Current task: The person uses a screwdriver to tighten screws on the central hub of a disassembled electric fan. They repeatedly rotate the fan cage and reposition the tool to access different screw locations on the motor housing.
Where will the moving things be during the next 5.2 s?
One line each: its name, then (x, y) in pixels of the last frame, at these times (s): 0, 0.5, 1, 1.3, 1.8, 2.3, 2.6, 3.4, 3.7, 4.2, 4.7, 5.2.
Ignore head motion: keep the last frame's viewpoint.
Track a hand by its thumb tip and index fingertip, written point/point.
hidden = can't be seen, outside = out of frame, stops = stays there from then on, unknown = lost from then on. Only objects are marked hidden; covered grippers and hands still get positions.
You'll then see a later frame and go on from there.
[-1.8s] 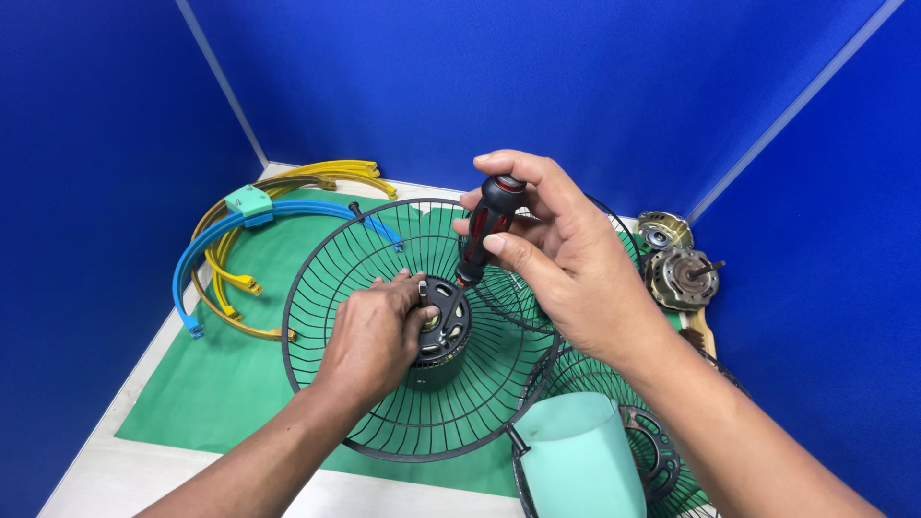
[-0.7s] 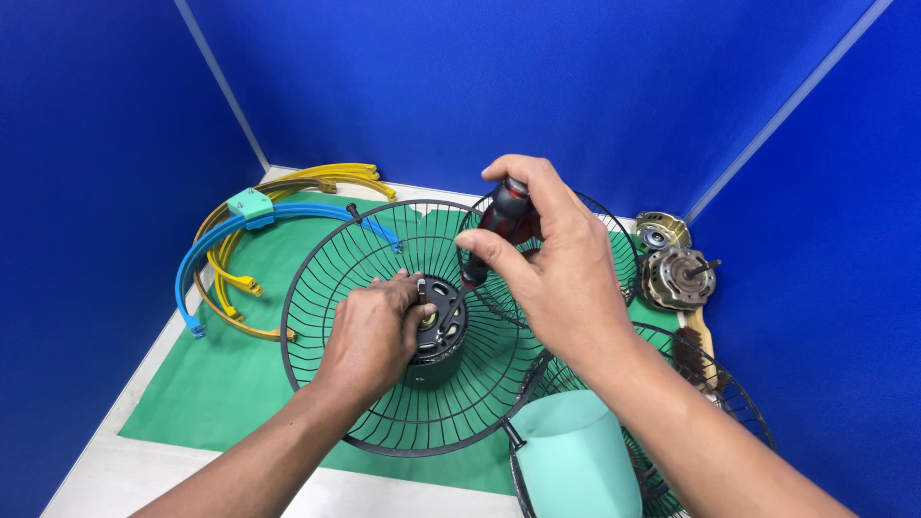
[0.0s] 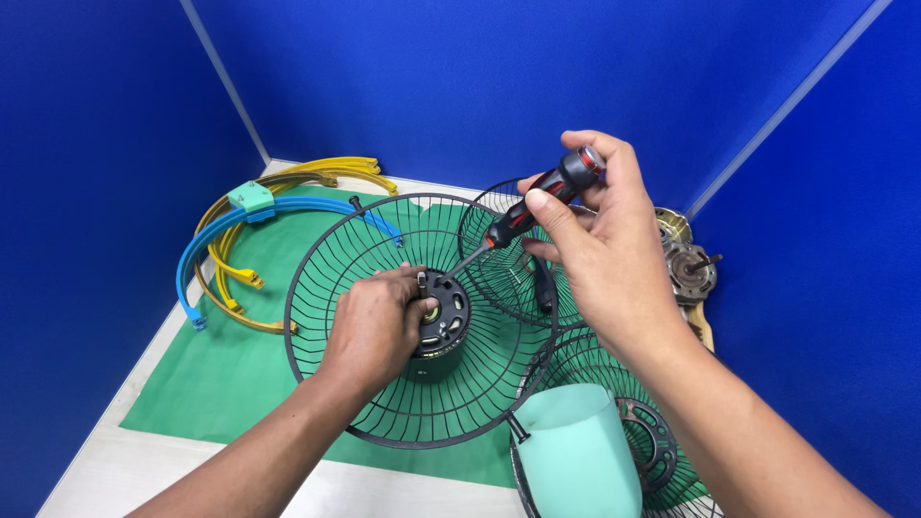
black and red screwdriver: (521, 217) (527, 229) (525, 235) (527, 243) (532, 252) (550, 260) (594, 310) (599, 309) (614, 301) (584, 288) (561, 298) (568, 290)
left hand: (427, 306)/(425, 297) (423, 306)/(423, 299) (425, 308)/(425, 301) (424, 308)/(423, 294) (425, 313)/(424, 296) (419, 295)/(419, 272) (432, 311)/(431, 305) (398, 282)/(407, 276) (398, 275)/(406, 267) (350, 261)/(356, 252) (358, 269)/(363, 260) (360, 271)/(366, 262)
right hand: (534, 198)/(563, 146) (546, 202)/(573, 176) (548, 208)/(570, 176) (549, 219)/(572, 186) (554, 227)/(572, 197) (582, 226)/(606, 185) (581, 259)/(581, 220) (572, 312)/(583, 321) (590, 311)/(593, 309) (566, 311)/(577, 309) (558, 329)/(554, 327) (559, 316)/(559, 317)

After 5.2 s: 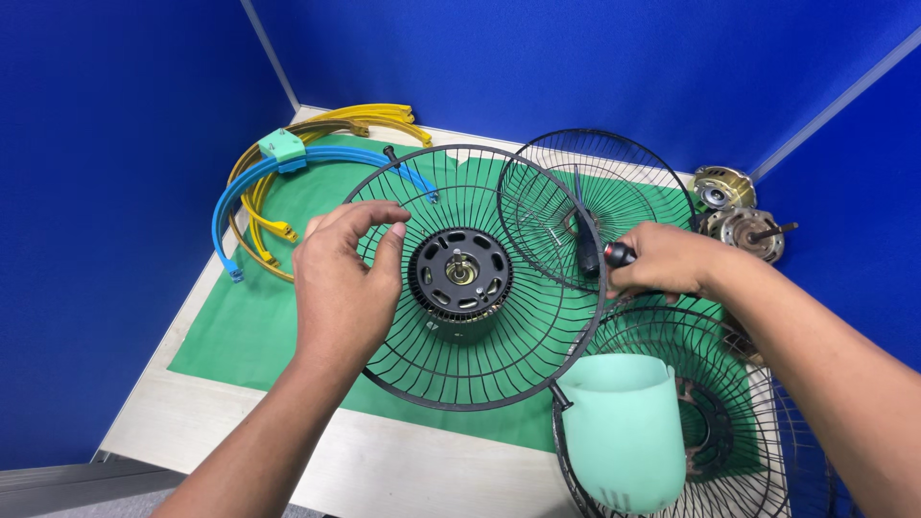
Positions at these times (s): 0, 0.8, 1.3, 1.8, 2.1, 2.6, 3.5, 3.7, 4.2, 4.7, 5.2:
black and red screwdriver: (622, 256) (560, 220) (555, 224) (623, 92) (525, 160) (525, 185) (515, 228) (489, 238) (477, 235) (497, 226) (499, 222)
small silver screw: hidden hidden hidden (576, 111) (474, 212) (466, 222) hidden hidden hidden hidden hidden
left hand: (398, 232)/(404, 222) (402, 237)/(409, 228) (410, 244)/(417, 235) (411, 239)/(415, 224) (454, 228)/(457, 212) (426, 215)/(425, 193) (400, 242)/(388, 195) (400, 217)/(397, 189) (444, 303)/(443, 248) (450, 304)/(446, 247) (470, 299)/(470, 259)
right hand: (610, 284)/(609, 285) (561, 225)/(567, 229) (553, 244)/(574, 236) (587, 129)/(585, 128) (505, 199)/(500, 199) (479, 218)/(488, 221) (490, 261)/(480, 251) (471, 269)/(473, 259) (469, 261)/(474, 251) (474, 258)/(483, 249) (472, 255)/(486, 248)

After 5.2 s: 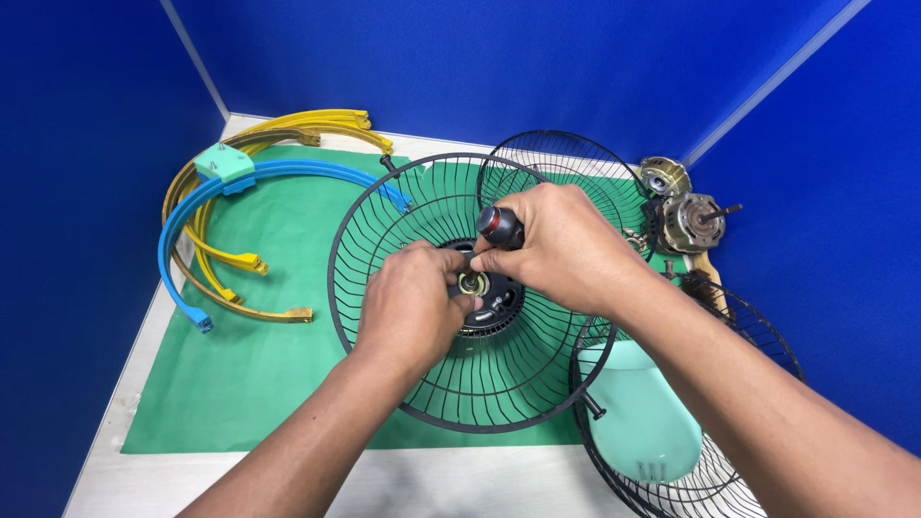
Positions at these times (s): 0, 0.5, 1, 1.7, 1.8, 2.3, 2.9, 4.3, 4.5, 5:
black and red screwdriver: (504, 230) (506, 234) (516, 226) (515, 237) (514, 237) (516, 205) (477, 218) (490, 219) (515, 186) (550, 147)
left hand: (473, 309)/(468, 268) (473, 291)/(470, 278) (473, 290)/(468, 283) (479, 282)/(479, 275) stops
right hand: (479, 265)/(492, 257) (480, 274)/(490, 267) (491, 262)/(504, 251) (498, 269)/(513, 261) (498, 270)/(512, 262) (490, 244)/(500, 239) (476, 243)/(476, 234) (477, 251)/(473, 233) (491, 215)/(493, 215) (564, 109)/(560, 28)

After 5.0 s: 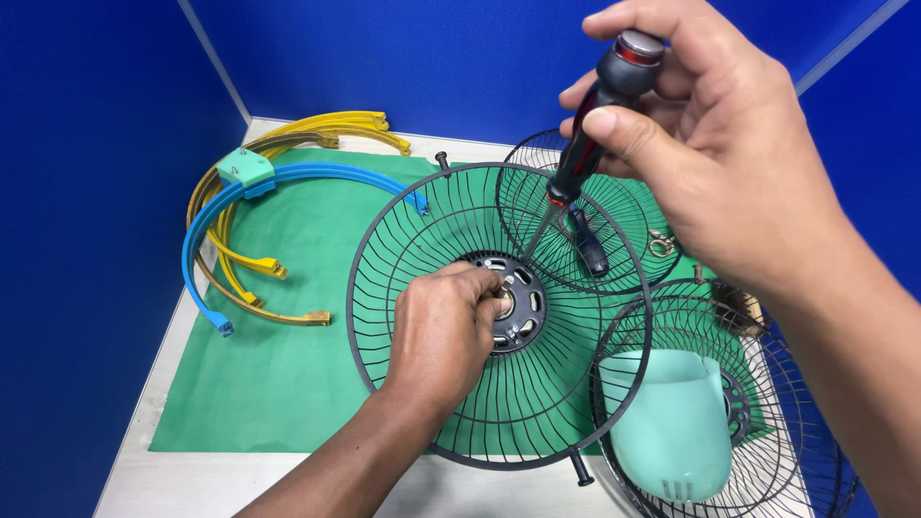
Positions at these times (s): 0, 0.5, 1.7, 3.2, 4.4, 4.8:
black and red screwdriver: (578, 163) (566, 180) (540, 176) (541, 180) (545, 178) (543, 172)
right hand: (595, 122)/(592, 34) (586, 148)/(604, 68) (550, 154)/(542, 39) (563, 162)/(550, 46) (555, 158)/(549, 24) (545, 148)/(537, 35)

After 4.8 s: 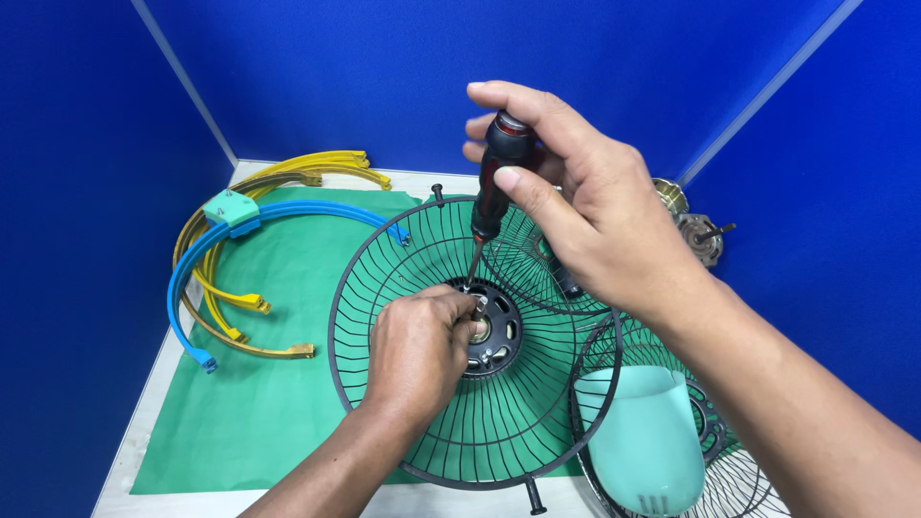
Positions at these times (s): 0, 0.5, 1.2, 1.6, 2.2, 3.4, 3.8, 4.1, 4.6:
black and red screwdriver: (492, 201) (494, 207) (495, 215) (492, 215) (493, 207) (493, 205) (502, 205) (504, 207) (506, 218)
right hand: (493, 181)/(474, 88) (499, 183)/(482, 89) (478, 193)/(512, 104) (479, 199)/(475, 103) (498, 188)/(483, 92) (497, 180)/(485, 82) (504, 187)/(500, 95) (507, 186)/(501, 87) (493, 195)/(485, 108)

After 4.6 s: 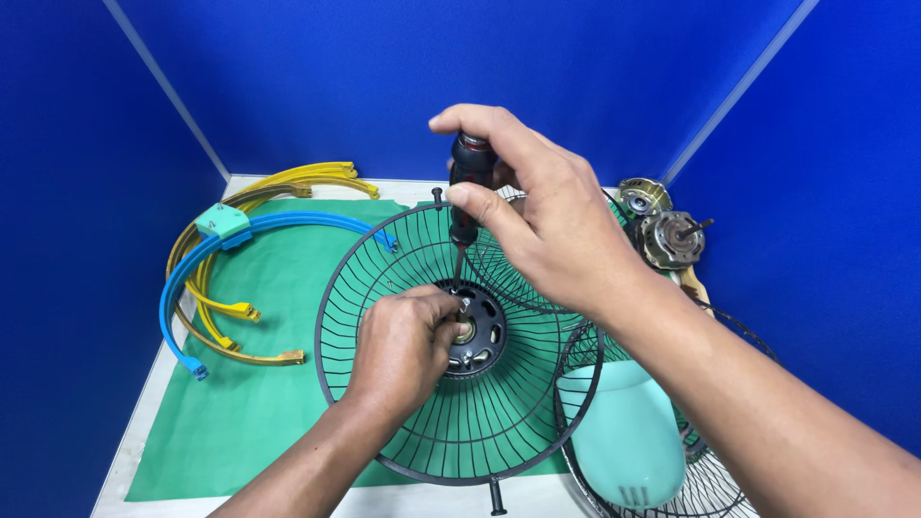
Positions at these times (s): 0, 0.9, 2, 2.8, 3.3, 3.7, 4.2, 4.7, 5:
black and red screwdriver: (465, 213) (475, 199) (482, 212) (485, 216) (489, 222) (493, 217) (491, 219) (483, 225) (492, 221)
right hand: (453, 192)/(439, 112) (486, 180)/(472, 91) (485, 192)/(493, 110) (486, 197)/(478, 109) (482, 206)/(492, 126) (486, 193)/(486, 117) (497, 195)/(490, 118) (486, 205)/(477, 128) (499, 201)/(490, 114)

